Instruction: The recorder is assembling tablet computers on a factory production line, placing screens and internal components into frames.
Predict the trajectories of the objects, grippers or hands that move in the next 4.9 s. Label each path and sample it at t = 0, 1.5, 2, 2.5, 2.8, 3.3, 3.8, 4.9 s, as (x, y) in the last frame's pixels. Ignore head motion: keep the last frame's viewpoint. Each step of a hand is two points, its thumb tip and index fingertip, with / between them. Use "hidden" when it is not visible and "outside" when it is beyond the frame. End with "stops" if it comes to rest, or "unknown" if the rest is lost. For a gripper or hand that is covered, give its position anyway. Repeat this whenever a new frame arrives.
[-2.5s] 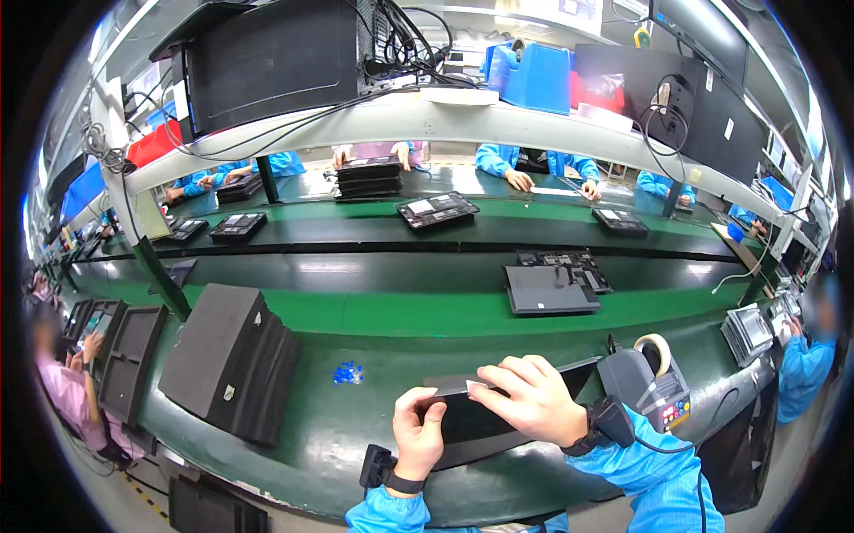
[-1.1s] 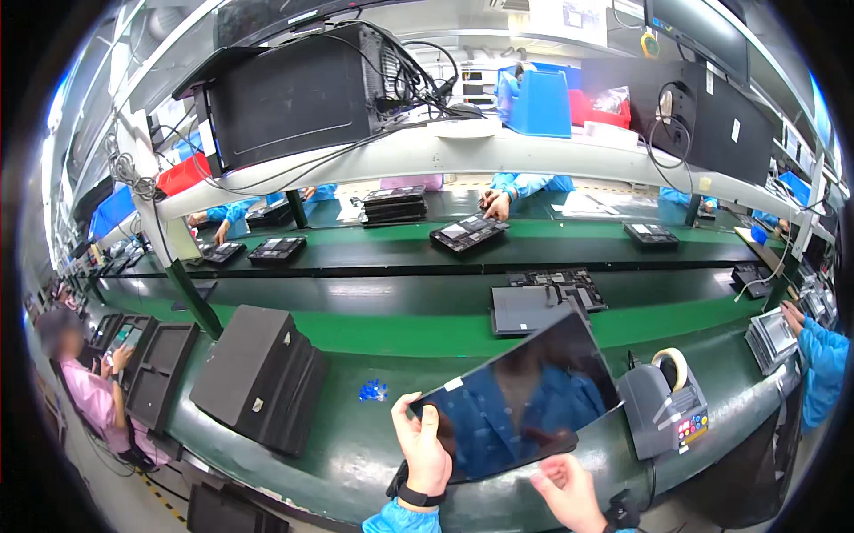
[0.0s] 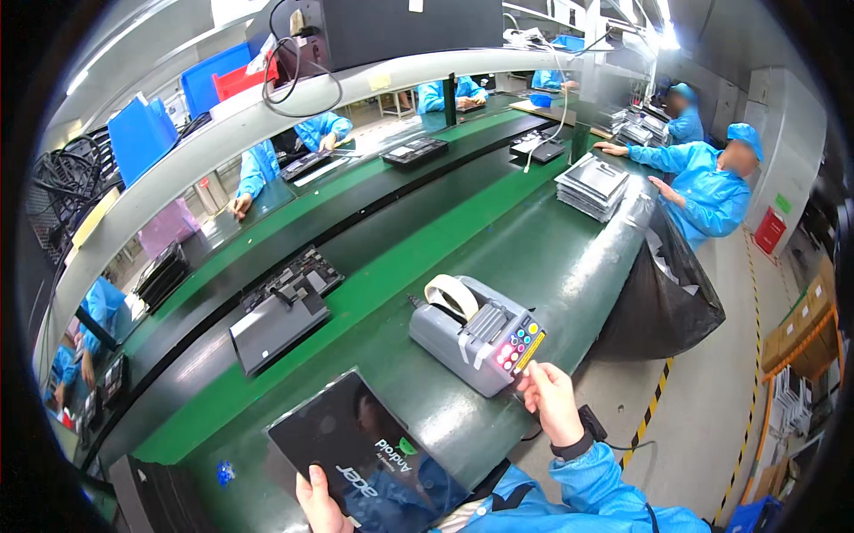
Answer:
black Acer tablet: (367, 460) (343, 488) (315, 495) (190, 427) (290, 304) (270, 314) (244, 347) (244, 347)
tablet with screen panel and frame: (283, 314) (283, 314) (283, 314) (283, 314) (283, 314) (283, 314) (196, 368) (273, 529)
small piece of masking tape: (528, 369) (331, 441) (319, 440) (235, 375) (348, 299) (313, 325) (278, 352) (278, 352)
left hand: (315, 466)/(322, 455) (322, 488)/(324, 474) (313, 489)/(316, 477) (260, 494)/(257, 481) (282, 519)/(283, 509) (297, 523)/(299, 515) (297, 527)/(299, 519) outside/(272, 519)
right hand: (539, 364)/(531, 374) (373, 416)/(377, 413) (367, 424)/(371, 438) (361, 337)/(353, 348) (385, 270)/(376, 271) (364, 272)/(375, 275) (259, 314)/(280, 320) (384, 381)/(379, 401)

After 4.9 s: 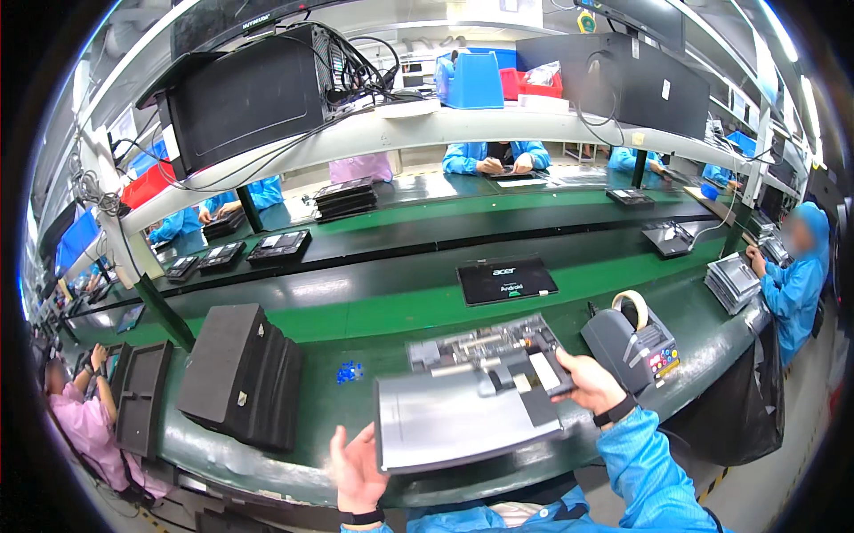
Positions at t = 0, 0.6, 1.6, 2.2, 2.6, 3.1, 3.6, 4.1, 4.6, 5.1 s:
tablet with screen panel and frame: (470, 400) (464, 434) (459, 438) (463, 433) (466, 434) (462, 434) (464, 432) (395, 415) (484, 393) (482, 403)
left hand: (341, 428)/(384, 423) (399, 450)/(406, 443) (414, 407)/(406, 418) (422, 401)/(415, 398) (425, 406)/(418, 407) (348, 370)/(343, 375) (346, 380)/(336, 382) (378, 351)/(389, 345) (499, 339)/(479, 347) (393, 384)/(395, 397)
right hand: (557, 348)/(540, 364) (534, 407)/(525, 406) (511, 411)/(497, 412) (513, 409)/(500, 407) (513, 411)/(501, 409) (510, 410)/(496, 410) (512, 412)/(500, 411) (473, 403)/(452, 410) (589, 348)/(563, 358) (549, 354)/(544, 360)

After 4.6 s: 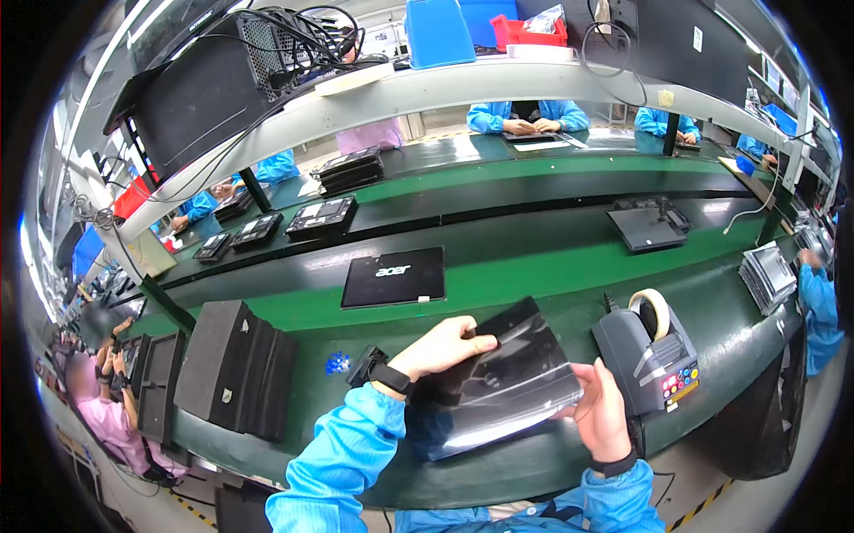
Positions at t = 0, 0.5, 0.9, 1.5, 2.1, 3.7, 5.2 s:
tablet with screen panel and frame: (491, 382) (483, 391) (482, 393) (481, 393) (466, 377) (449, 391) (467, 375)
small piece of masking tape: hidden hidden hidden hidden hidden (430, 363) (389, 392)
left hand: (493, 341)/(472, 347) (379, 381)/(382, 393) (416, 407)/(411, 416) (415, 402)/(408, 414) (390, 368)/(383, 354) (397, 380)/(385, 370) (380, 417)/(377, 411)
right hand: (595, 363)/(564, 369) (551, 359)/(546, 365) (553, 360)/(546, 366) (546, 363)/(563, 361) (541, 342)/(547, 345) (423, 347)/(430, 334) (505, 392)/(504, 373)

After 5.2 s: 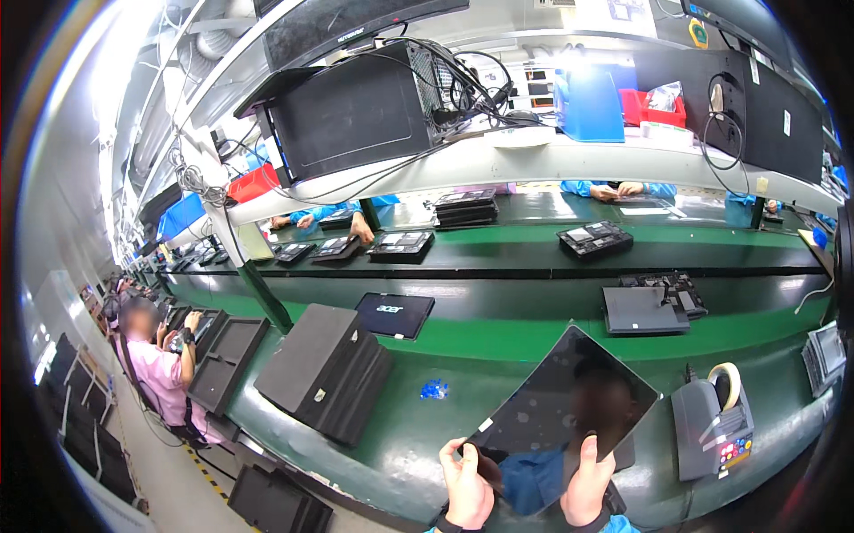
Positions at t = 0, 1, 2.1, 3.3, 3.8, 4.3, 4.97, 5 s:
tablet with screen panel and frame: (560, 420) (498, 448) (532, 468) (439, 326) (415, 319) (381, 308) stops
tablet with screen panel and frame: (651, 305) (651, 305) (651, 305) (651, 305) (651, 305) (584, 301) (615, 308) (616, 310)
small piece of masking tape: hidden (714, 476) (600, 419) (455, 350) hidden hidden hidden hidden
left hand: (468, 447)/(466, 440) (492, 428)/(489, 415) (506, 443)/(511, 429) (397, 317)/(405, 318) (428, 328)/(411, 326) (502, 308)/(505, 307) (511, 301)/(514, 303) (510, 301)/(513, 303)
right hand: (593, 439)/(592, 423) (727, 481)/(713, 489) (607, 411)/(597, 421) (655, 479)/(637, 485) (647, 481)/(630, 493) stops

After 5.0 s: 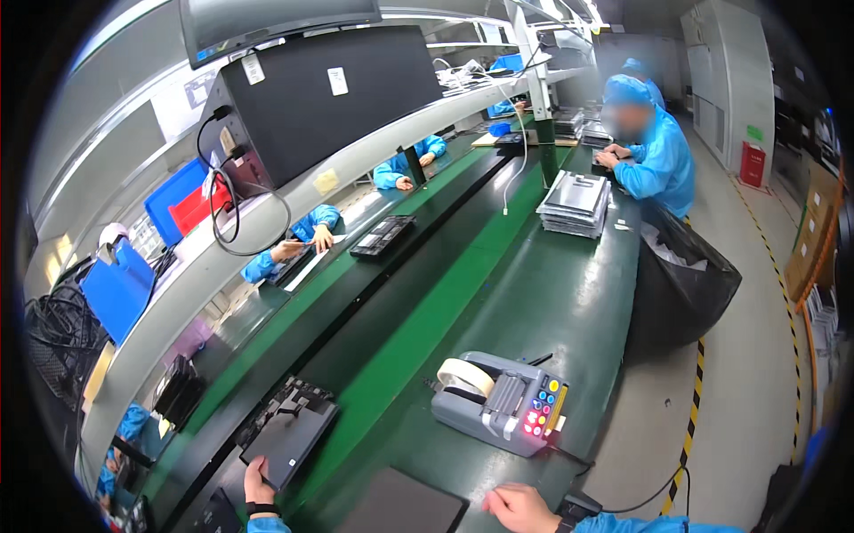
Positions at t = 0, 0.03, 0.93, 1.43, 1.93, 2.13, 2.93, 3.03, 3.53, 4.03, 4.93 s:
tablet with screen panel and frame: (287, 433) (288, 433) outside outside outside outside outside outside outside outside outside
left hand: (260, 453)/(264, 451) (259, 454)/(263, 452) outside outside outside outside outside outside outside outside outside
right hand: (494, 497)/(497, 509) (493, 498)/(496, 510) (463, 504)/(456, 497) outside outside outside outside outside outside outside outside

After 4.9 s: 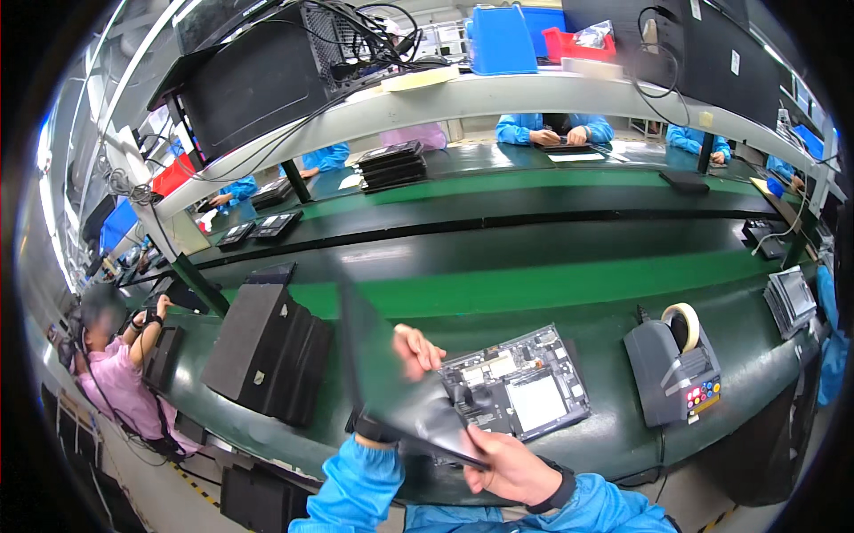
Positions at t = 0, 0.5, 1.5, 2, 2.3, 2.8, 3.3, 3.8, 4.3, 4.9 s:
tablet with screen panel and frame: (427, 393) (505, 388) (502, 398) (500, 397) (503, 400) (524, 386) (504, 390) (502, 393) (492, 402) (506, 391)
left hand: (401, 337)/(415, 346) (507, 344)/(482, 350) (436, 409)/(426, 420) (440, 411)/(425, 422) (441, 412)/(425, 425) (414, 391)/(411, 393) (424, 374)/(431, 364) (429, 387)/(426, 371) (420, 392)/(398, 367) (400, 382)/(392, 369)
right hand: (476, 432)/(460, 450) (590, 362)/(584, 359) (577, 374)/(581, 382) (571, 375)/(586, 371) (571, 368)/(588, 374) (598, 356)/(603, 363) (588, 369)/(588, 366) (585, 375)/(585, 373) (568, 397)/(574, 380) (696, 428)/(685, 432)

